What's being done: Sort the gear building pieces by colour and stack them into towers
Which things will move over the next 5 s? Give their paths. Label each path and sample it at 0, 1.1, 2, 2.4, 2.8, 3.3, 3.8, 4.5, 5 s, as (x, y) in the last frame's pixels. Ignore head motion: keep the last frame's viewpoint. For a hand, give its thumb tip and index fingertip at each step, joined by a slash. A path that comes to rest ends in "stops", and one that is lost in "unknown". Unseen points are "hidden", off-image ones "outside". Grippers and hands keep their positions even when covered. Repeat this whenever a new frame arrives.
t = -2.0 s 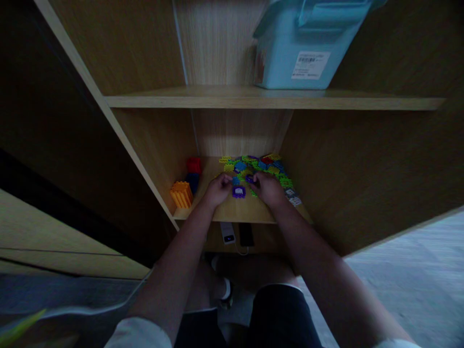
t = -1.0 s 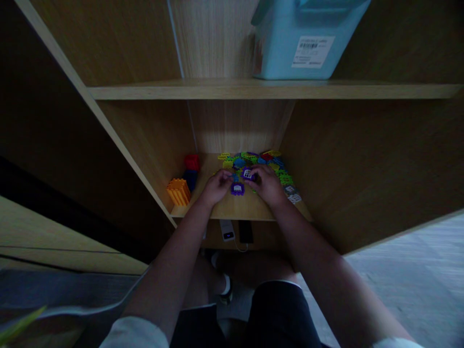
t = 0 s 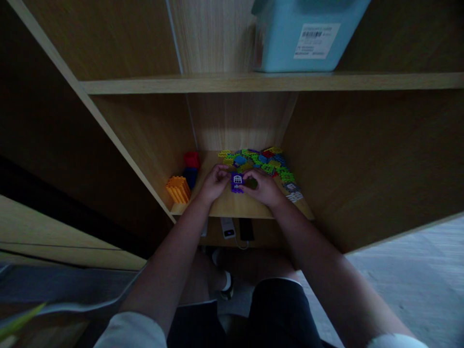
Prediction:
purple window gear piece: hidden hidden hidden hidden hidden (250, 174) (249, 175) (239, 176) (237, 180)
right hand: (240, 186)/(243, 181) (240, 190)/(242, 184) (240, 191)/(242, 182) (241, 190)/(242, 182) (241, 188)/(242, 182) (251, 180)/(251, 175) (248, 179)/(252, 178) (239, 183)/(245, 181) (240, 186)/(245, 180)

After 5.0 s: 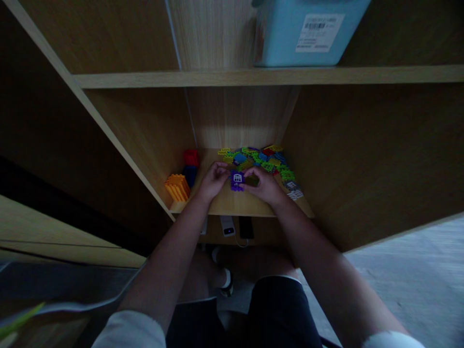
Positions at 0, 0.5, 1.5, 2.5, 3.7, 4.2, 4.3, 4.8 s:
right hand: (240, 184)/(245, 178) (241, 187)/(244, 180) (241, 188)/(243, 180) (246, 172)/(243, 173) stops

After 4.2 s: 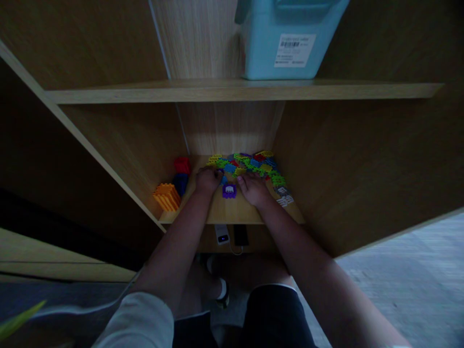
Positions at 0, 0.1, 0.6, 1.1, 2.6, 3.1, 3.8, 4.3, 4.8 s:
purple window gear piece: (219, 173) (219, 173) (217, 172) (217, 166) (228, 186) stops
left hand: (222, 173)/(219, 177) (221, 173)/(218, 176) (218, 172)/(216, 169) (217, 165)/(216, 163) (218, 169)/(218, 175) stops
right hand: (238, 177)/(236, 181) (238, 177)/(236, 181) (238, 177)/(237, 182) (239, 177)/(237, 179) (233, 192)/(233, 185) (233, 194)/(233, 186) (233, 195)/(233, 187) (237, 185)/(236, 184) (239, 161)/(240, 158)

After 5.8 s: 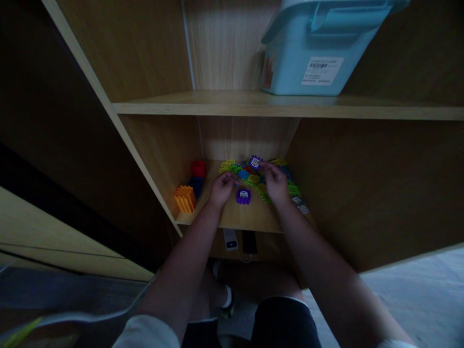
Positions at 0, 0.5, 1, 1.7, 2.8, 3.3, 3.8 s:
purple window gear piece: (255, 162) (237, 178) (242, 181) (243, 188) (244, 193) stops
left hand: (236, 174)/(236, 178) (235, 173)/(231, 174) (243, 181)/(234, 182) (237, 175)/(235, 181) (235, 178)/(236, 183) stops
right hand: (265, 166)/(258, 164) (242, 190)/(237, 185) (246, 190)/(247, 185) (247, 195)/(250, 191) (248, 199)/(250, 193) (249, 199)/(249, 192) (245, 204)/(249, 185)

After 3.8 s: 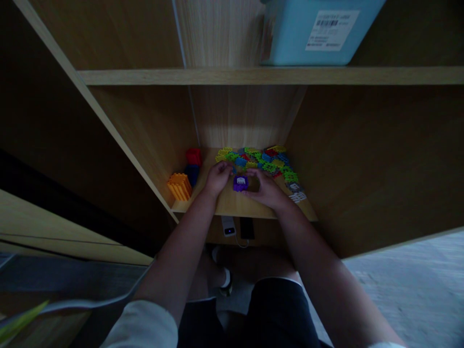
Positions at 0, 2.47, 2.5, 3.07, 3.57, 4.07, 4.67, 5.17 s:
purple gear piece stack: (241, 186) (206, 166) stops
purple window gear piece: (241, 181) (206, 162) stops
yellow gear piece: hidden hidden hidden hidden (223, 164) (223, 171) (227, 182) (233, 186)
yellow gear piece: hidden hidden hidden hidden hidden (225, 183) (230, 192) (230, 197)
left hand: (231, 165)/(232, 170) (243, 325)/(247, 308) stops
right hand: (242, 192)/(245, 172) (209, 171)/(212, 153) (209, 172)/(212, 154) (222, 166)/(216, 161) (230, 168)/(226, 164) (234, 185)/(227, 182) (242, 192)/(233, 184) (241, 190)/(236, 184)

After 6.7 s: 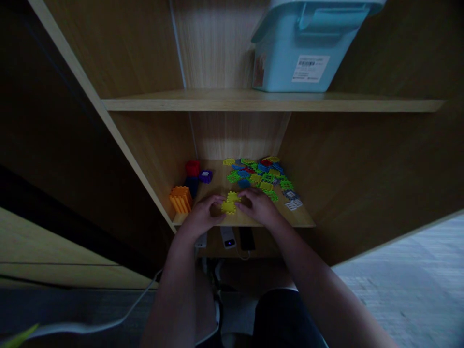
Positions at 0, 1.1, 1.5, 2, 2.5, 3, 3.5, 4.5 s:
yellow gear piece: (233, 197) (229, 206) stops
left hand: (225, 214)/(226, 201) (223, 214)/(225, 204) (223, 213)/(225, 204) (225, 210)/(224, 196) (226, 204)/(227, 204) (225, 207)/(229, 205) (224, 207)/(230, 208) (225, 211)/(223, 199)
right hand: (237, 203)/(238, 199) (233, 214)/(232, 205) (235, 209)/(234, 201) (236, 207)/(235, 199) (238, 204)/(233, 205) (236, 208)/(231, 202) stops

